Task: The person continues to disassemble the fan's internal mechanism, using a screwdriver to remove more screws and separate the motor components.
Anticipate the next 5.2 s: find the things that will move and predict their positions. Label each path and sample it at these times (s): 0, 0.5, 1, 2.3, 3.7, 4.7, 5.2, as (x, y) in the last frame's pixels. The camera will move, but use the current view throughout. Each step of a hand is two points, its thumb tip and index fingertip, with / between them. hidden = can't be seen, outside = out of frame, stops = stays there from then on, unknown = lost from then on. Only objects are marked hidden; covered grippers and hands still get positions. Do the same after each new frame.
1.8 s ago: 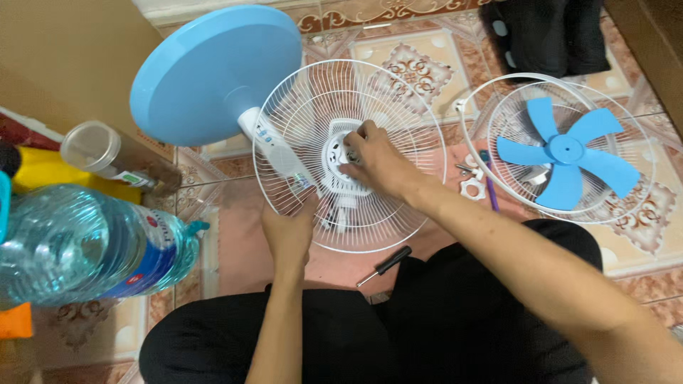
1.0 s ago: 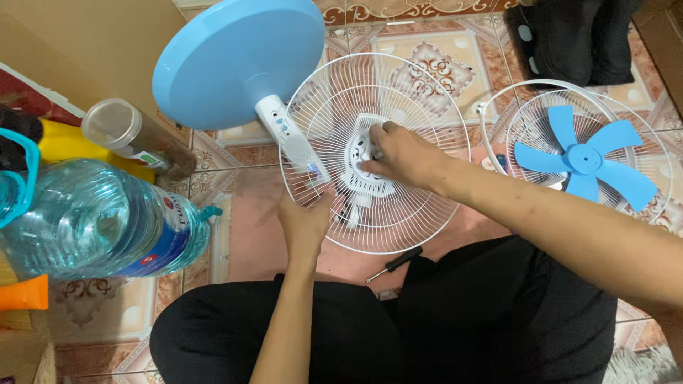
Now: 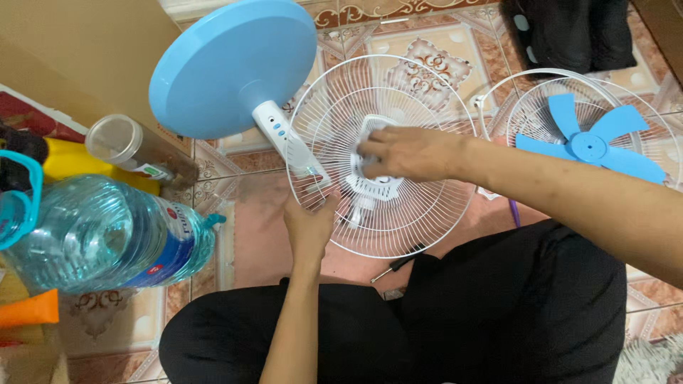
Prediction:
white wire rear fan grille: (381, 157) (379, 156) (383, 157) (372, 153) (457, 134) (576, 147) (575, 144)
left hand: (336, 202)/(315, 182) (337, 201)/(315, 182) (340, 200)/(316, 181) (335, 198)/(307, 179) (370, 193)/(367, 172) (381, 196)/(361, 198) (382, 199)/(340, 166)
right hand: (385, 185)/(371, 182) (392, 180)/(370, 178) (389, 184)/(374, 179) (486, 194)/(482, 185) (581, 174)/(567, 171) (661, 170)/outside (423, 156)/(414, 168)

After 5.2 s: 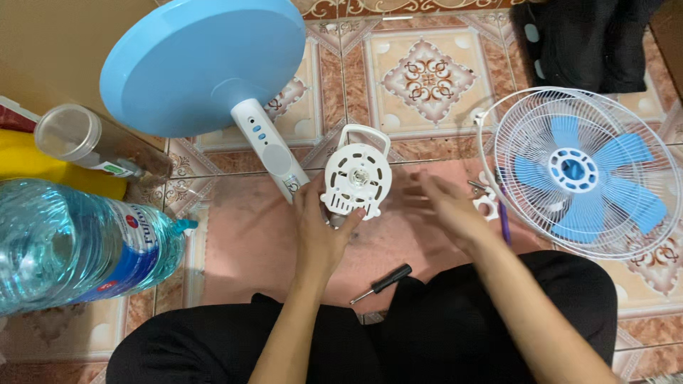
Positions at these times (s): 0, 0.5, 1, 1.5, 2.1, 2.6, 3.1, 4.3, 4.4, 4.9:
white fan motor head on blue-based stand: (357, 178) (376, 163) (359, 173) (363, 180) (355, 166) (353, 172) (361, 186) (339, 187) stops
left hand: (366, 218)/(323, 178) (390, 218)/(376, 177) (386, 256)/(296, 156) (383, 238)/(299, 167) (308, 188)/(334, 188) (305, 177)/(343, 184) (321, 194)/(347, 197) (296, 202)/(303, 195) (298, 202)/(305, 198) (302, 207)/(317, 198)
right hand: (413, 175)/(404, 184) (418, 174)/(389, 168) (420, 188)/(391, 172) (422, 223)/(416, 186) (419, 204)/(415, 171) (396, 212)/(388, 192) (373, 252)/(361, 258) (374, 250)/(381, 248) (397, 239)/(361, 259) (391, 239)/(366, 260)

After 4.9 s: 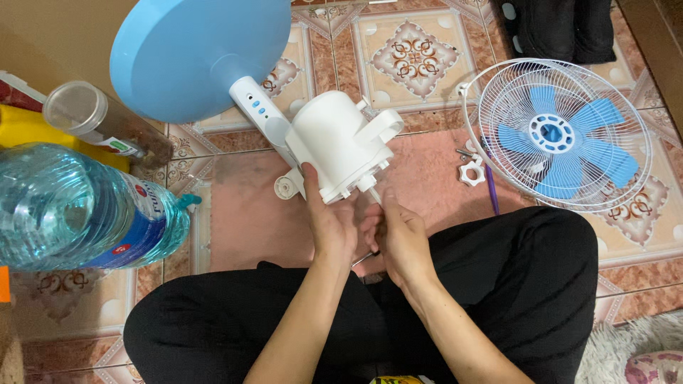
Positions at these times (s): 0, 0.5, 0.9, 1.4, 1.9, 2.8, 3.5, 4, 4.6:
white fan motor head on blue-based stand: (339, 145) (368, 158) (381, 182) (392, 192) (388, 172) (383, 170) (386, 164) stops
black-handled screwdriver: (369, 255) (372, 252) (383, 261) (458, 175) (465, 149) (409, 143) (412, 132) hidden hidden
left hand: (306, 161)/(317, 161) (327, 161)/(349, 176) (350, 165)/(329, 193) (361, 172)/(361, 198) (354, 163)/(363, 191) (348, 161)/(364, 183) (344, 161)/(357, 189) (407, 202)/(386, 141) (404, 206)/(386, 148)
right hand: (388, 195)/(366, 216) (376, 263)/(374, 253) (384, 268)/(376, 264) (440, 180)/(446, 180) (465, 163)/(457, 141) (410, 147)/(427, 156) (409, 156)/(420, 150) (406, 138)/(413, 154) (411, 152)/(420, 153)

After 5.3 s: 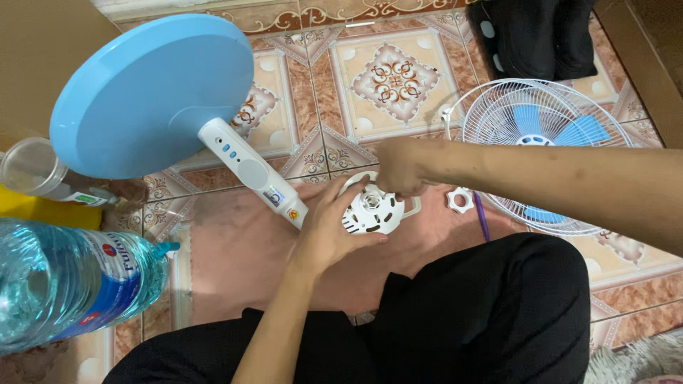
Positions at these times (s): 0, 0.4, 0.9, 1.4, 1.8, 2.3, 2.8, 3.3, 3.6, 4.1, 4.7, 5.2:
left hand: (388, 248)/(370, 178) (391, 246)/(372, 178) (389, 248)/(369, 179) (389, 245)/(369, 177) (386, 248)/(367, 180) (390, 246)/(369, 180) (387, 249)/(368, 177) (386, 248)/(366, 181) (388, 249)/(367, 178) (386, 248)/(365, 184) (383, 248)/(353, 174) (384, 250)/(352, 175)
right hand: (382, 191)/(395, 199) (392, 199)/(408, 200) (387, 198)/(405, 202) (421, 201)/(431, 199) (387, 195)/(394, 200) (382, 192)/(402, 195) (393, 185)/(408, 188) (380, 180)/(390, 176) (376, 190)/(375, 179) (395, 194)/(378, 197) (396, 193)/(394, 196) (402, 191)/(393, 196)

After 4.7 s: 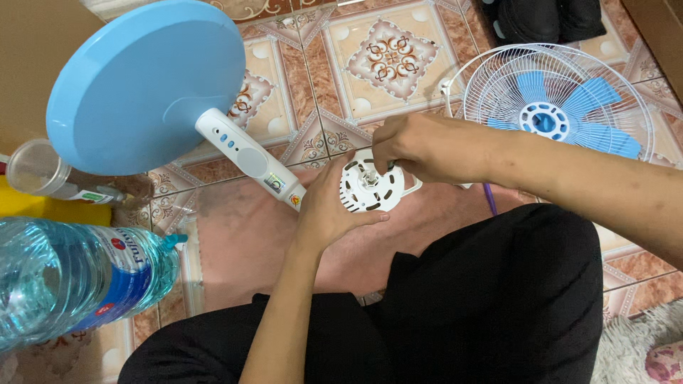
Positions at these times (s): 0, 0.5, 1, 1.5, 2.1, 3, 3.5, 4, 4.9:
right hand: (395, 168)/(393, 172) (401, 166)/(392, 172) (387, 174)/(382, 171) (400, 176)/(383, 164) (403, 169)/(382, 162) (381, 165)/(394, 165) (383, 174)/(394, 175) (396, 168)/(379, 174) (405, 168)/(374, 176)

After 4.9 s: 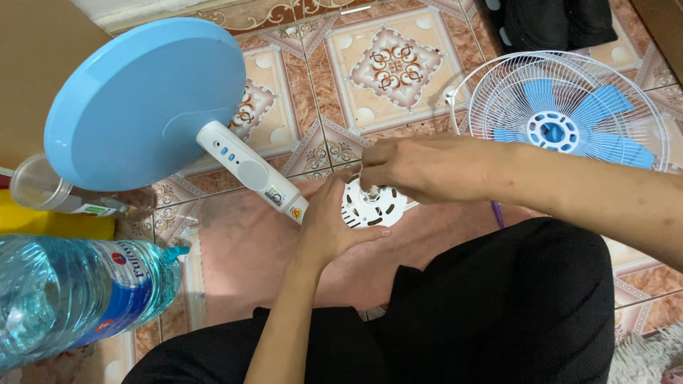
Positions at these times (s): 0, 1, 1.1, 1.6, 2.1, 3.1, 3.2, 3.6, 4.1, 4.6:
left hand: (392, 243)/(358, 175) (389, 243)/(359, 171) (389, 241)/(358, 171) (390, 244)/(358, 175) (389, 242)/(359, 176) (389, 240)/(360, 178) (388, 240)/(360, 177) (388, 240)/(355, 178) (391, 243)/(354, 181) (389, 243)/(370, 196)
right hand: (406, 185)/(374, 193) (394, 181)/(386, 183) (396, 181)/(385, 175) (366, 187)/(375, 187) (361, 188)/(376, 189) (362, 180)/(376, 183) (370, 185)/(382, 188) (364, 197)/(369, 194) (368, 194)/(369, 202) (336, 198)/(369, 189)

